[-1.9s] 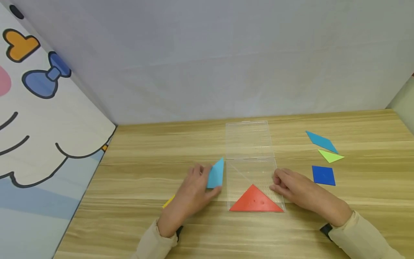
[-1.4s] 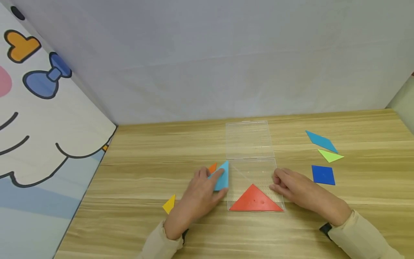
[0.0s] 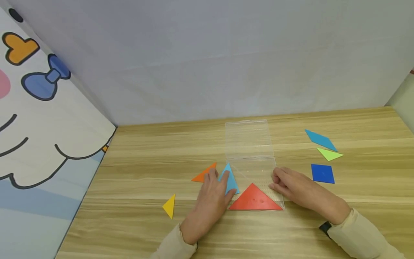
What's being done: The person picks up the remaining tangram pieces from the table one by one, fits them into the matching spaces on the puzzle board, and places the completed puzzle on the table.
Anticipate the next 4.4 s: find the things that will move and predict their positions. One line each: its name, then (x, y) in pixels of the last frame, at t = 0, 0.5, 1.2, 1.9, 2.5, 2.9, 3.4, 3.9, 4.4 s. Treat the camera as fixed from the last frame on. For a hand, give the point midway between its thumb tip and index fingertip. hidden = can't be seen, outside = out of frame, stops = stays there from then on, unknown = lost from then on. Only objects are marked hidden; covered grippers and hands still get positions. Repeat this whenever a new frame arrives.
large light blue triangle: (228, 181) (229, 182) (232, 180) (236, 182) stops
left hand: (228, 179) (229, 183) (229, 183) (232, 183) (231, 185) (230, 188) (231, 190) (236, 190) (241, 190)

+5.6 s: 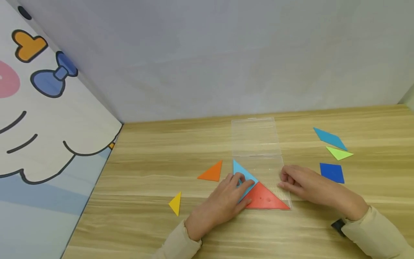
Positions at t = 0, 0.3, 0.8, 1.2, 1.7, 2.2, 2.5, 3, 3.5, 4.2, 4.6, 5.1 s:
right hand: (275, 181) (275, 181) (276, 177) (279, 173) (281, 167) (287, 158) (292, 153) (298, 145) (304, 141) (314, 138) (317, 137) (319, 137)

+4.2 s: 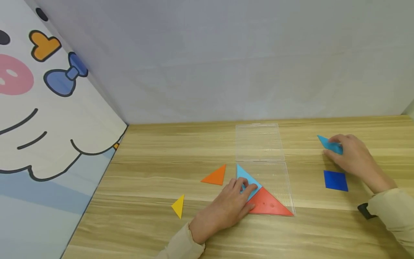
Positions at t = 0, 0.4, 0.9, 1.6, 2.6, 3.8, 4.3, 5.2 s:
blue parallelogram: (334, 147) (334, 146) (334, 146) (331, 144) (327, 145) (307, 150) (297, 154) (283, 160)
right hand: (318, 145) (321, 144) (323, 144) (321, 144) (320, 145) (301, 150) (293, 155) (282, 160)

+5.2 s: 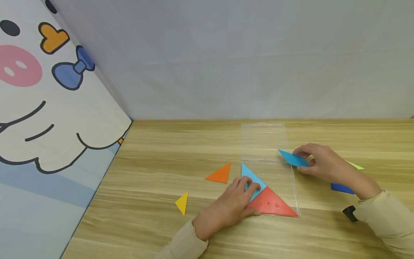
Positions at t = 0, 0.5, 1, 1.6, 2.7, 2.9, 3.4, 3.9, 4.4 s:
blue parallelogram: (295, 160) (288, 165) (281, 168) (276, 172) (266, 171) (265, 171) (263, 169) stops
right hand: (287, 161) (282, 165) (275, 168) (270, 171) (261, 172) (260, 171) (259, 169) stops

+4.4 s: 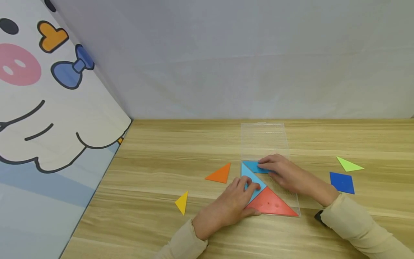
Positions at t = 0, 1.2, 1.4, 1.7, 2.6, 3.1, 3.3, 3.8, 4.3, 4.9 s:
right hand: (257, 168) (258, 167) (258, 167) (258, 169) (263, 169) (268, 171) (269, 172) (282, 167) (290, 165) (297, 164)

